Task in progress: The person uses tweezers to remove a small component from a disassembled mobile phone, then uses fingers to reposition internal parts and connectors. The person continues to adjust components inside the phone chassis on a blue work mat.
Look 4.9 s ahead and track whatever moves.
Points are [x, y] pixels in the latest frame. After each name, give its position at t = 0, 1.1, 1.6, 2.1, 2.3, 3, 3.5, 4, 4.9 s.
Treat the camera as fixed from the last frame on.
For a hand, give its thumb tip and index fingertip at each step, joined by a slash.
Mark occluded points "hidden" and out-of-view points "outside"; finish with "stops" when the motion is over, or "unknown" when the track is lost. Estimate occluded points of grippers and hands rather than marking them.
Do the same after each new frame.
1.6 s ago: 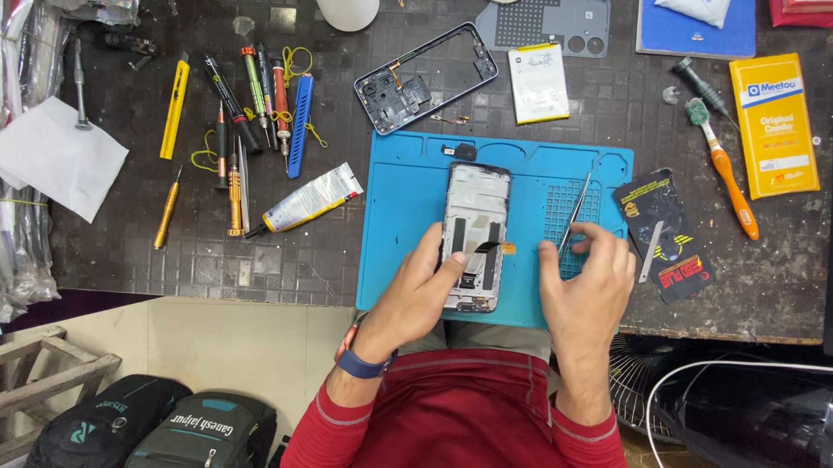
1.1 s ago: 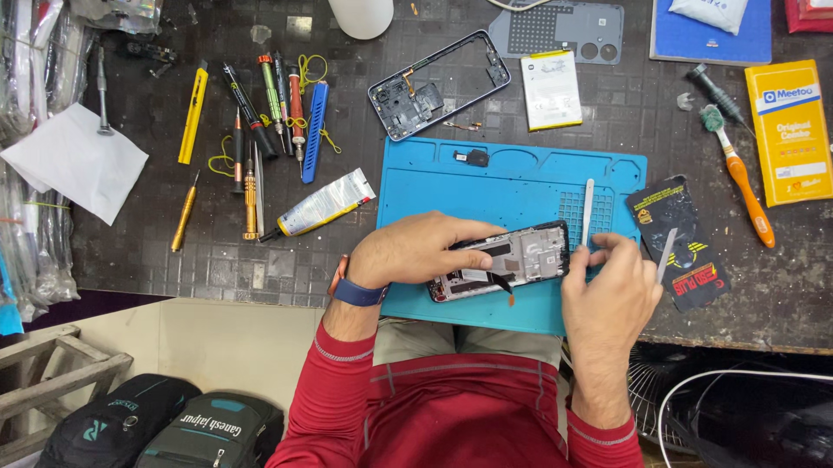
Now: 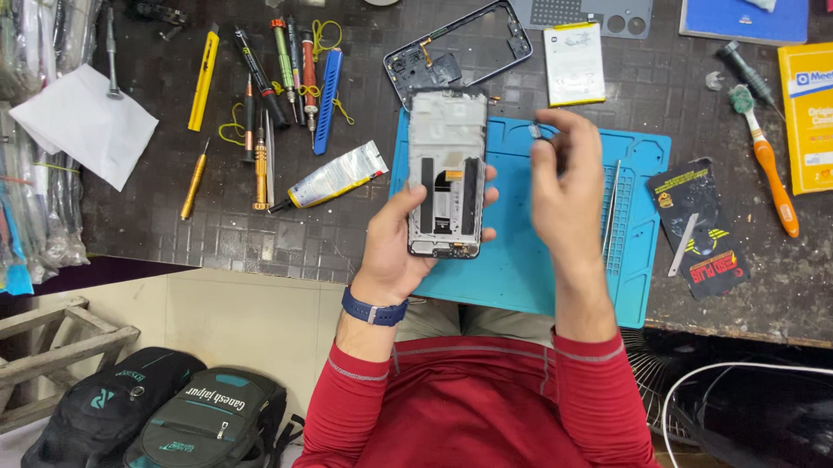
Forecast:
phone display chassis with silver back: [446, 174] [493, 259] [498, 251] stops
small black speaker module: [541, 131] [572, 185] [563, 167] [534, 151] [537, 148] [540, 151] [564, 149] [554, 154] [541, 163]
left hand: [419, 183]/[469, 155] [497, 241]/[521, 227] [516, 213]/[522, 198] [542, 157]/[540, 144] [536, 155]/[539, 138] [526, 150]/[534, 137] [515, 140]/[520, 123] [529, 159]/[536, 134] [524, 163]/[521, 158]
right hand: [534, 144]/[534, 125] [577, 194]/[588, 187] [569, 181]/[577, 170] [551, 163]/[565, 157] [550, 166]/[566, 159] [557, 164]/[573, 164] [576, 162]/[592, 166] [569, 166]/[586, 169] [557, 169]/[572, 171]

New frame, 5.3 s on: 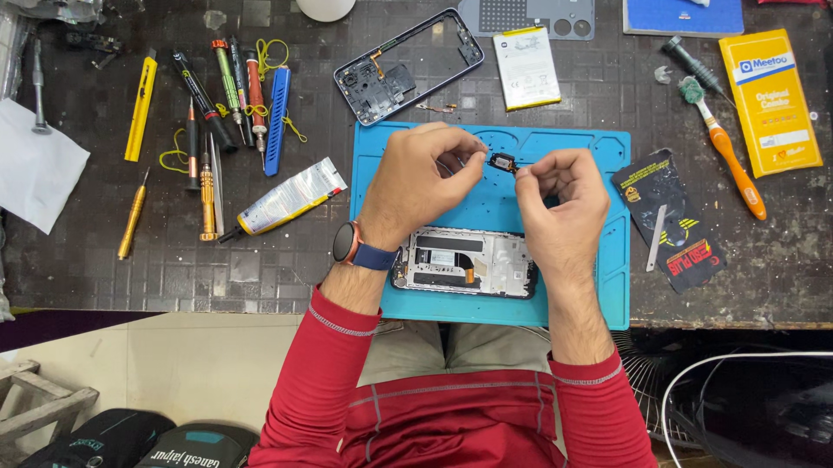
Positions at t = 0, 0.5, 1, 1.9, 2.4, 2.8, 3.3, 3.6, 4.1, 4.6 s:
small black speaker module: [504, 162] [506, 168] [505, 170] [516, 159] [511, 162] [506, 170] [508, 189] [520, 232] [505, 209] [511, 200]
orange and white toothbrush: [724, 146] [724, 146] [724, 146] [724, 146] [724, 146] [724, 146] [724, 146] [735, 126] [731, 104] [611, 189]
left hand: [482, 157]/[482, 149] [492, 170]/[491, 161] [492, 173]/[483, 171] [468, 171]/[458, 169] [493, 177]/[485, 144] [501, 171]/[500, 152] [501, 181]/[517, 167] [508, 222]/[520, 212] [499, 194]/[513, 189] [502, 189]/[516, 177]
right hand: [522, 170]/[540, 171] [522, 175]/[537, 175] [522, 175]/[541, 173] [535, 167]/[539, 155] [529, 172]/[535, 160] [515, 181]/[525, 172] [659, 139]/[667, 126] [709, 104]/[740, 97] [702, 83]/[712, 81] [560, 184]/[576, 152]

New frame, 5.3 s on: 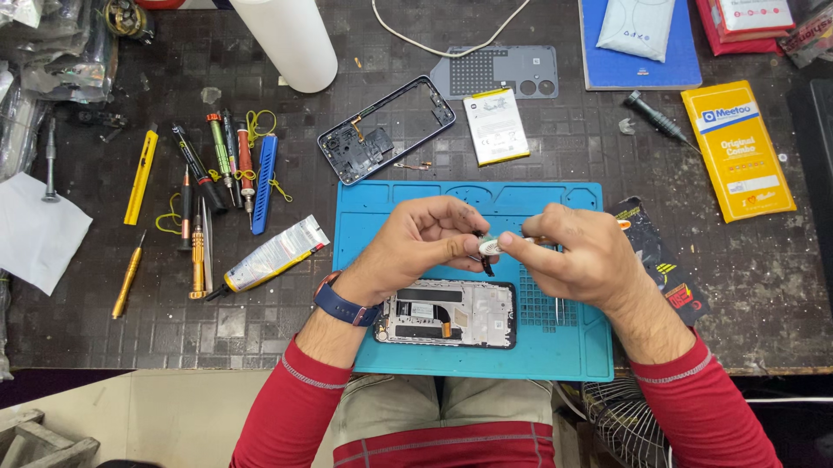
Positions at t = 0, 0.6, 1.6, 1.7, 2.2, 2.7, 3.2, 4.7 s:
small black speaker module: [484, 254] [482, 258] [485, 259] [486, 256] [482, 247] [480, 244] [487, 249] [530, 316]
orange and white toothbrush: [549, 241] [569, 228] [647, 172] [712, 172] [744, 184] [700, 228] stops
left hand: [474, 241]/[485, 227] [474, 246]/[485, 231] [478, 251]/[481, 228] [477, 247]/[481, 225] [472, 235]/[480, 215] [475, 237]/[491, 222] [477, 242]/[488, 217] [424, 359]/[428, 262]
right hand: [526, 245]/[503, 235] [532, 229]/[522, 228] [624, 165]/[619, 146] [692, 171]/[688, 148] [745, 191]/[746, 172] [732, 178]/[750, 164] [721, 159]/[731, 149] [528, 323]/[531, 297]

